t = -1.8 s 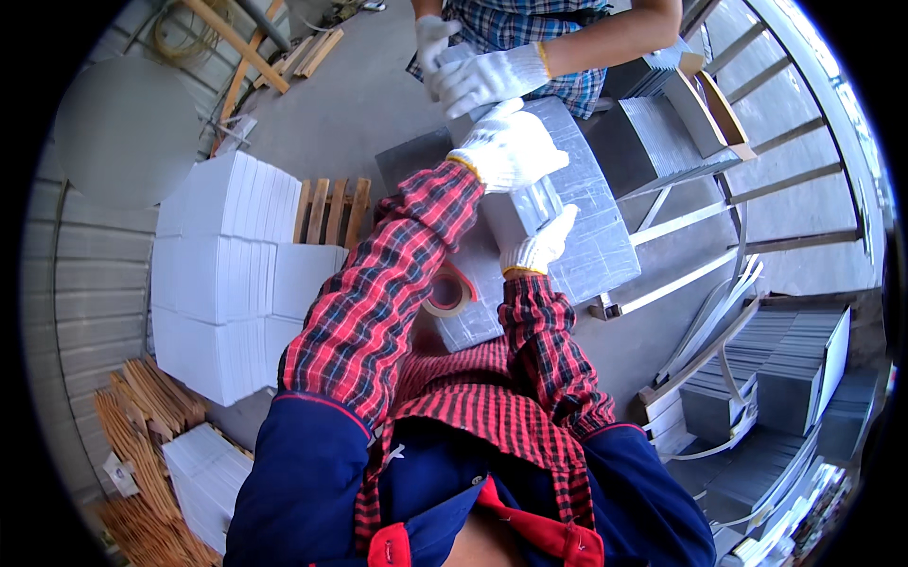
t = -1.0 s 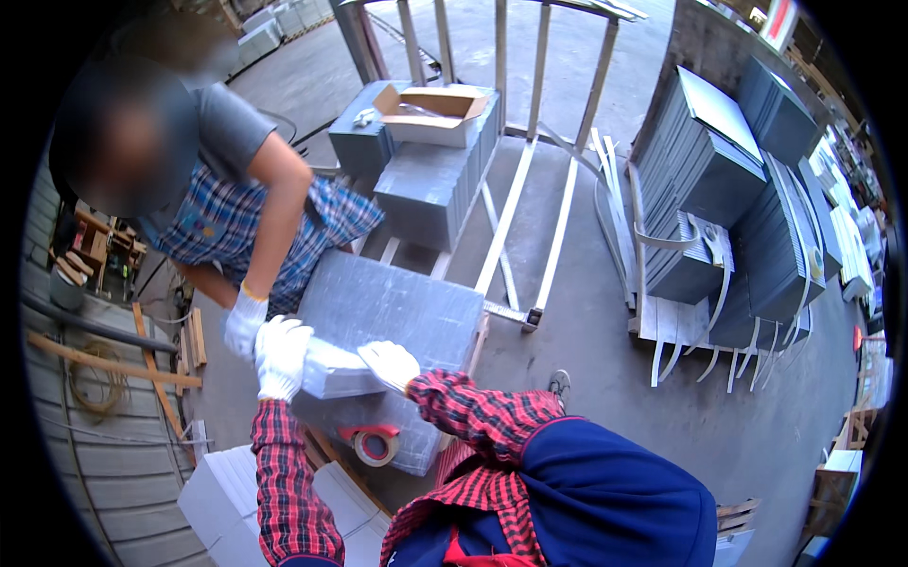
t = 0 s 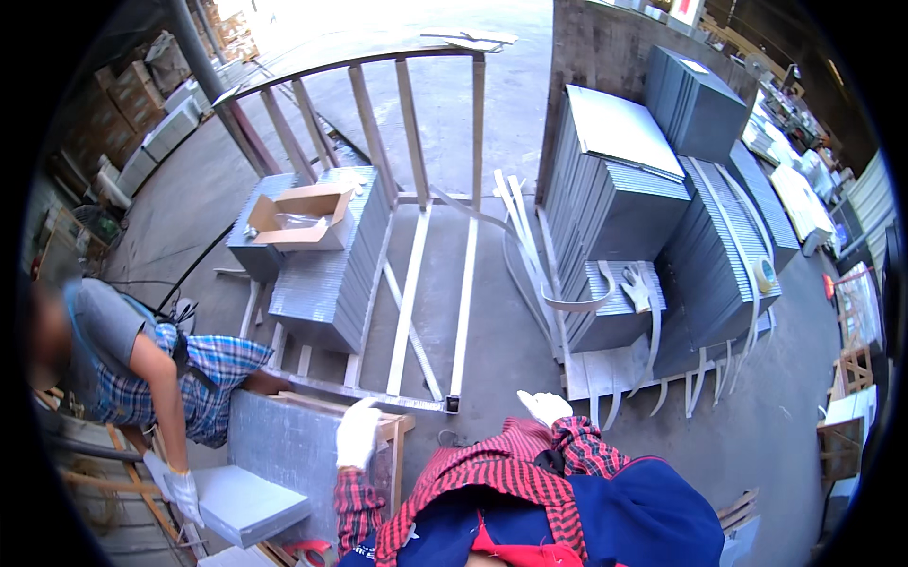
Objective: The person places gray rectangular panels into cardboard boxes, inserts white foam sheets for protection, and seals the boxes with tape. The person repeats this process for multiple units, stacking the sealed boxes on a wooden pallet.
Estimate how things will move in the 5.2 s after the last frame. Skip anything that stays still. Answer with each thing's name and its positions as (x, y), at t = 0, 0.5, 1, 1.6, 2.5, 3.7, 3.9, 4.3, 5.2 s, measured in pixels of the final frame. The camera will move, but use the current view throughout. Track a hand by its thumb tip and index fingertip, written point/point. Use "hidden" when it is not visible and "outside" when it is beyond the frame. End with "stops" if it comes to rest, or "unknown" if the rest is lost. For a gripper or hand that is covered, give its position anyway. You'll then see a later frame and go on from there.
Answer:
white cardboard box: (621, 130) (621, 130) (621, 130) (622, 126) (387, 301) (292, 495) (291, 497) (306, 493) (318, 490)
left hand: (372, 415)/(368, 404) (500, 290)/(498, 276) (597, 176)/(582, 162) (606, 139)/(589, 137) (345, 401)/(324, 407) (273, 557)/(251, 545) (286, 549)/(248, 550) outside (325, 560)/(285, 553)
right hand: (529, 395)/(535, 402) (641, 291)/(643, 295) (668, 180)/(683, 180) (684, 158)/(688, 163) (462, 182)/(450, 178) (267, 444)/(237, 456) (276, 467)/(233, 458) (270, 467)/(269, 452) (274, 469)/(279, 446)

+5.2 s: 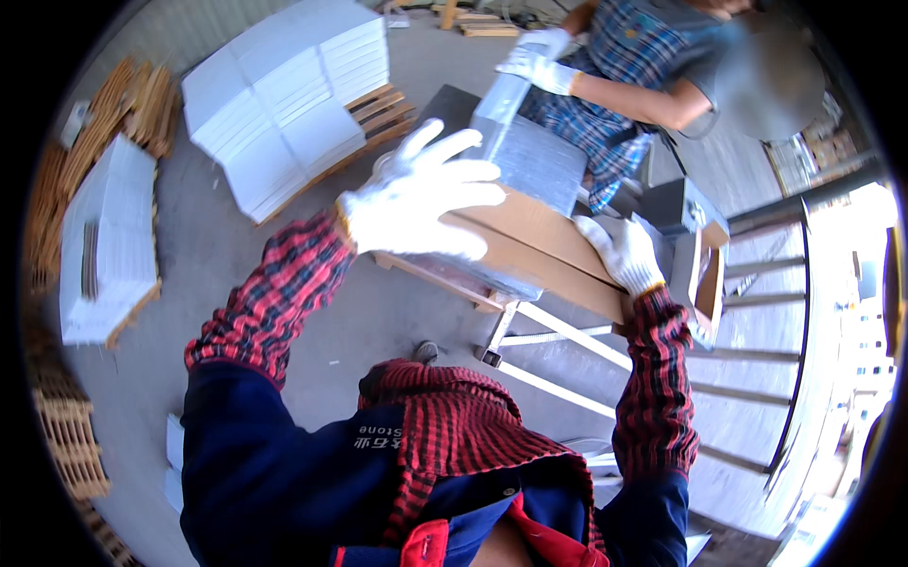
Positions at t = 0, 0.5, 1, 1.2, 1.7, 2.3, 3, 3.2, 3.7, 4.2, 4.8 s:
white cardboard box: (522, 244) (547, 228) (536, 229) (544, 234) (583, 211) (531, 222) (569, 278) (590, 290) (672, 277) (636, 307) (604, 248)
left hand: (472, 238)/(491, 185) (472, 227)/(498, 177) (478, 206)/(477, 187) (483, 209)/(479, 190) (512, 247)/(491, 198) (467, 254)/(470, 234) (542, 313)/(542, 304) (586, 330)/(586, 324) (582, 252)/(592, 258) (514, 110)/(543, 145) (540, 68)/(546, 81)
right hand: (580, 221)/(586, 227) (598, 270)/(611, 229) (585, 256)/(596, 245) (618, 254)/(618, 235) (637, 226)/(653, 212) (561, 206)/(562, 184) (609, 220)/(628, 197) (669, 280)/(673, 275) (652, 388)/(647, 378) (505, 403)/(544, 409) (465, 292)/(489, 302)

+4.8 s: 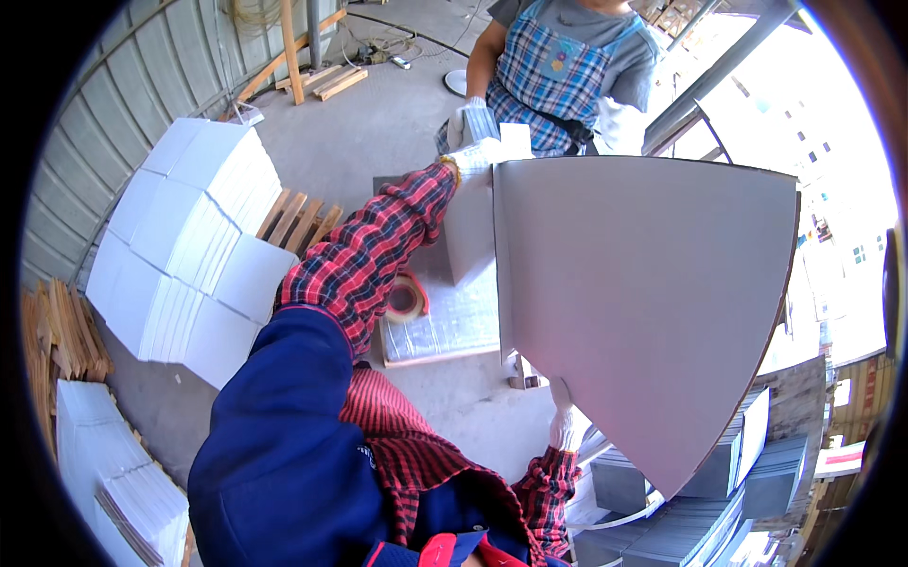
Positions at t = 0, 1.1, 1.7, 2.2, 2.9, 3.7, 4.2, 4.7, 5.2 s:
white cardboard box: (645, 298) (584, 194) (547, 167) (535, 160) (480, 198) (483, 201) (492, 218) (490, 211) (487, 219)
left hand: (508, 146)/(508, 152) (471, 126)/(477, 124) outside/(515, 2) (514, 25)/(511, 32) (487, 117)/(485, 121) (469, 117)/(460, 92) (485, 129)/(466, 110) (452, 146)/(454, 141) (513, 140)/(523, 134)
right hand: (558, 379)/(573, 372) (519, 249)/(534, 252) (505, 239)/(522, 242) (525, 208)/(553, 202) (521, 209)/(518, 205) (517, 217)/(525, 220) (533, 244)/(533, 229) (499, 233)/(516, 203) (511, 253)/(518, 231)

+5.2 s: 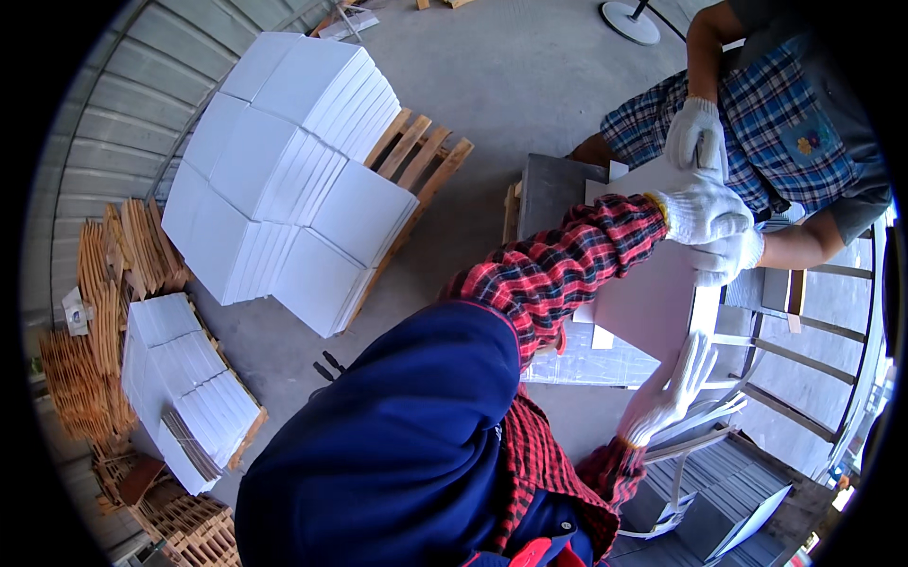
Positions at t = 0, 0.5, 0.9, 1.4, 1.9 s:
red tape dispenser with tape roll: (539, 329) (537, 328) (540, 361) (636, 512) (645, 515)
left hand: (734, 229)/(746, 222) (725, 239)/(742, 234) (725, 221)/(735, 216) (710, 282)/(704, 287) (662, 428)/(661, 418)
right hand: (671, 359)/(689, 340) (541, 331)/(571, 321) (546, 361)/(558, 352) (624, 510)/(661, 491) (646, 494)/(689, 477)

